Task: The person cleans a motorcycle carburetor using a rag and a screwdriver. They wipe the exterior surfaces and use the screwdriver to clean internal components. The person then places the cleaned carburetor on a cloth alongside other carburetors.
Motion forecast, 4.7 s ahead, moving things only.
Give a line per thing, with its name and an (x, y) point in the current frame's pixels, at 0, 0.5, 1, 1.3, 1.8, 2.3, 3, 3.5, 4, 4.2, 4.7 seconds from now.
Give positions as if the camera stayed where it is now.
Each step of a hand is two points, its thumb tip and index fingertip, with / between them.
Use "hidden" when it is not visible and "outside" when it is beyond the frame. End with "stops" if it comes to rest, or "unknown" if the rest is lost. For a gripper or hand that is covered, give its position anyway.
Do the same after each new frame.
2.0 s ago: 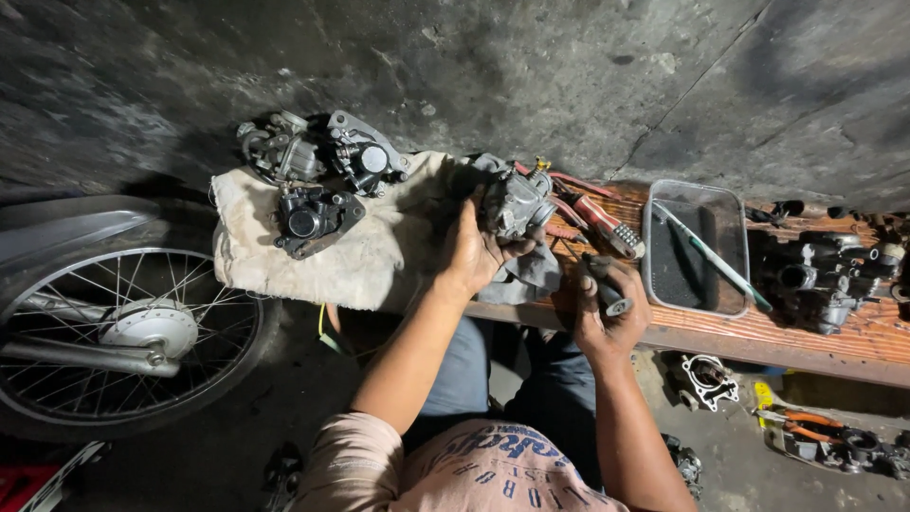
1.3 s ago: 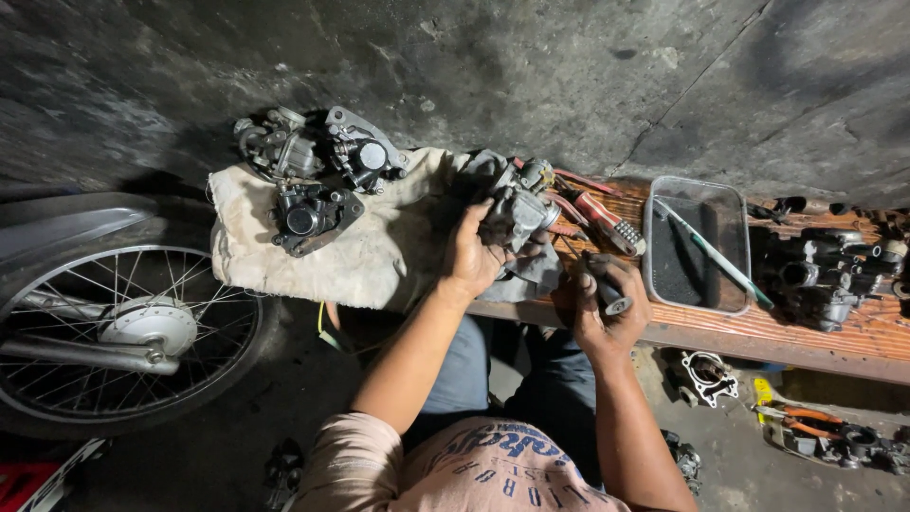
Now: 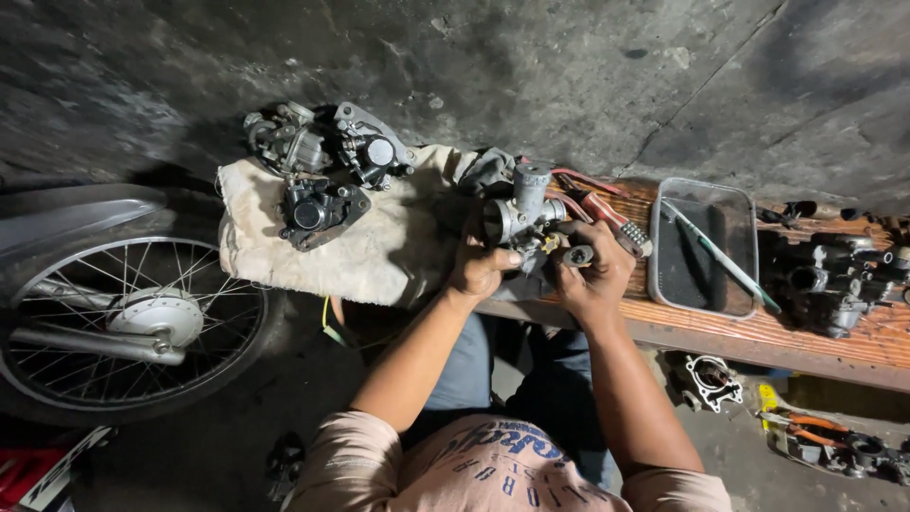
gray-handled screwdriver: (574, 256) (572, 261) (617, 275) (646, 263) (638, 278) (613, 280) (614, 282) (616, 283) stops
left hand: (521, 256)/(515, 200) (524, 260)/(501, 184) (522, 231)/(491, 178) (539, 240)/(505, 182) (538, 252)/(508, 195) (538, 259)/(503, 203) (540, 260)/(502, 179) (543, 262)/(512, 176) (550, 264)/(519, 181) stops
right hand: (552, 235)/(557, 229) (561, 231)/(562, 231) (599, 246)/(635, 234) (630, 251)/(670, 246) (655, 282)/(701, 288) (620, 283)/(661, 286) (627, 281)/(660, 291) (630, 279)/(664, 292) (618, 290)/(652, 307) (625, 294)/(651, 303) (644, 292)/(654, 297)

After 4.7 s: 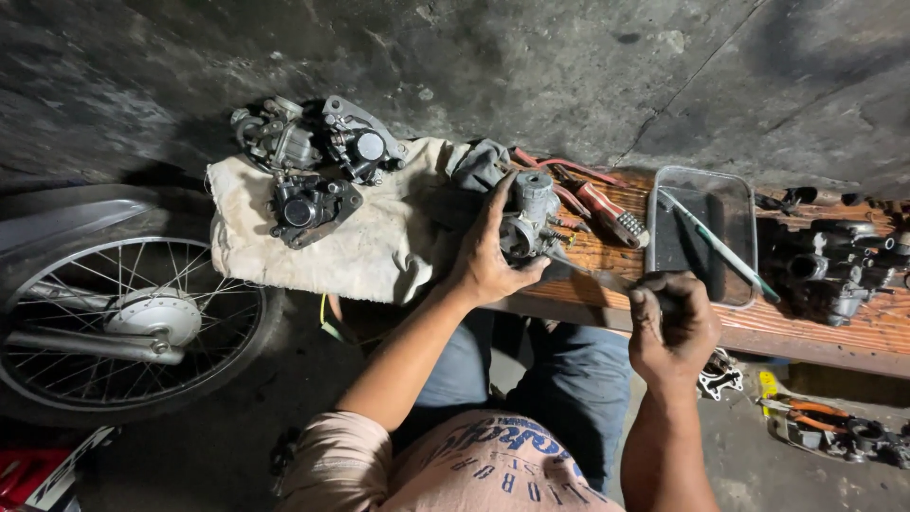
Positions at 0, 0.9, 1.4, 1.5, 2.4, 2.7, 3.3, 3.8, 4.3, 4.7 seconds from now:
right hand: (639, 286)/(650, 290) (621, 286)/(676, 271) (622, 291)/(672, 273) (635, 284)/(667, 269) (629, 281)/(654, 279) (639, 273)/(673, 263) (628, 281)/(677, 268) (629, 281)/(676, 267) (636, 279)/(665, 273) (617, 284)/(667, 268)

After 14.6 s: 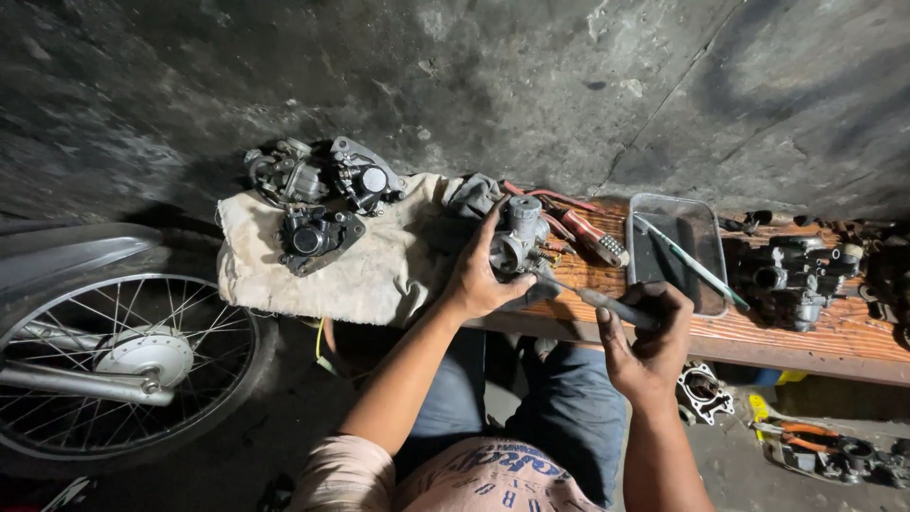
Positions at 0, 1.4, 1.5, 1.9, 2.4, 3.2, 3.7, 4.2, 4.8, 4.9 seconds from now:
right hand: (601, 309)/(650, 288) (615, 302)/(642, 287) (615, 302)/(644, 288) (625, 300)/(641, 289) (623, 307)/(644, 288) (597, 307)/(638, 286) stops

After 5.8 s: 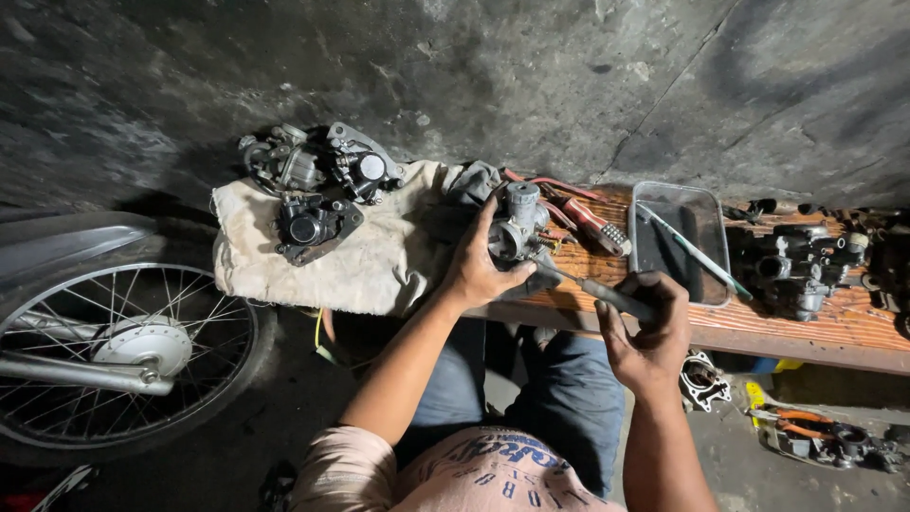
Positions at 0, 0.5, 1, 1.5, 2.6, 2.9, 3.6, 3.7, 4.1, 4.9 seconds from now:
gray-handled screwdriver: (597, 290) (595, 292) (585, 287) (578, 252) hidden hidden hidden hidden hidden hidden
right hand: (601, 299)/(645, 278) (600, 301)/(645, 276) (587, 300)/(633, 270) (579, 272)/(592, 245) (542, 251)/(553, 256) (554, 246)/(558, 251) (556, 251)/(562, 255) (549, 253)/(559, 255) (549, 256)/(557, 260) (565, 256)/(564, 258)

